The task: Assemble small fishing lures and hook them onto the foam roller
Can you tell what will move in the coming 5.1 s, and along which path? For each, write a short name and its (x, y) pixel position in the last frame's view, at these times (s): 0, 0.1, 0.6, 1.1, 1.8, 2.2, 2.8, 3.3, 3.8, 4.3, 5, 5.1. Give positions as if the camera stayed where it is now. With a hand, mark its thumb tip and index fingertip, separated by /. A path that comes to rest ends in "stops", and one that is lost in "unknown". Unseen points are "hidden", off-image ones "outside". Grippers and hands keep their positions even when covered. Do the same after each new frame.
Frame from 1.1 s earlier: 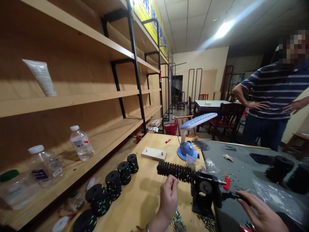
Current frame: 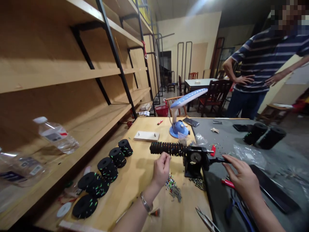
right hand: (224, 163)/(222, 156) (225, 164)/(224, 155) (181, 185)/(178, 187) (176, 181)/(175, 182) (177, 182)/(174, 182) (176, 181)/(174, 182) (176, 181)/(173, 183) (185, 161)/(182, 161) (178, 148)/(175, 148) (173, 155)/(173, 157) stops

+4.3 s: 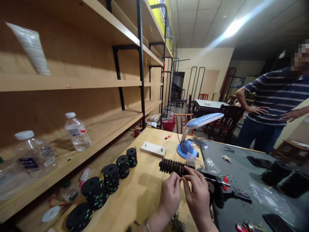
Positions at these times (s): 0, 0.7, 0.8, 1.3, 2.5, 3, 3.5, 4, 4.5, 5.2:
left hand: (179, 179)/(180, 187) (177, 179)/(180, 186) (178, 179)/(180, 186) (177, 178)/(179, 186) (177, 179)/(179, 187) (177, 178)/(179, 187) (176, 179)/(180, 186) (169, 212)/(170, 223) (174, 170)/(178, 168) (172, 172)/(175, 161)
right hand: (185, 179)/(183, 180) (183, 177)/(182, 179) (183, 177)/(182, 179) (181, 176)/(181, 177) (183, 175)/(183, 169) (183, 173)/(183, 167) (182, 174)/(183, 165) (184, 194)/(183, 179) (185, 199)/(183, 191) (180, 170)/(181, 173)

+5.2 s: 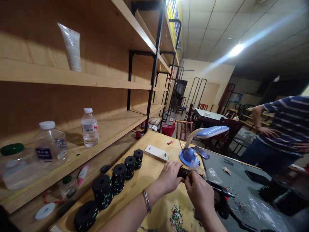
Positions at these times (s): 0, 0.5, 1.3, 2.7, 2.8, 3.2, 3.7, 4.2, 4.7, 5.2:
black ribbed foam roller: (182, 173) (184, 174) (188, 176) (188, 179) stops
left hand: (182, 178)/(184, 167) (182, 179)/(183, 170) (189, 178)/(194, 180) outside outside outside outside outside outside outside
right hand: (189, 176)/(190, 180) (189, 178)/(190, 183) (188, 179)/(192, 186) outside outside outside outside outside outside outside

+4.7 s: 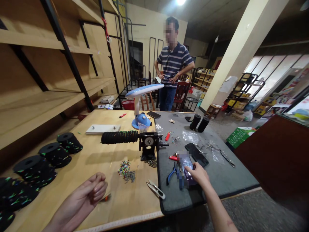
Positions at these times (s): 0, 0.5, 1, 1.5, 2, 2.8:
left hand: (103, 181)/(101, 183) (101, 180)/(102, 181) (100, 180)/(100, 182) (102, 179)/(101, 182) (101, 182)/(101, 183) (94, 177)/(89, 180)
right hand: (187, 166)/(191, 167) (190, 166)/(191, 167) (188, 166)/(191, 168) (188, 165)/(191, 167) (191, 177)/(194, 169) (198, 165)/(198, 163)

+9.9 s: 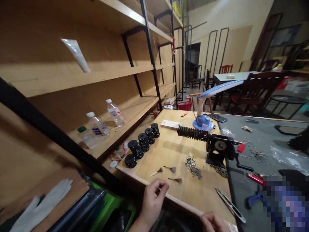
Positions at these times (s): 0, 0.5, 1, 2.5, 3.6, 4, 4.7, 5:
orange bunch of line stoppers: (177, 180) (177, 180) (182, 183) (189, 217) (187, 221) (190, 226) (184, 224) (184, 218)
left hand: (168, 183)/(168, 190) (168, 178)/(172, 177) (179, 186)/(181, 188) (199, 222)/(194, 224) (196, 227)/(191, 229) outside/(193, 231) outside (192, 225)/(192, 221)

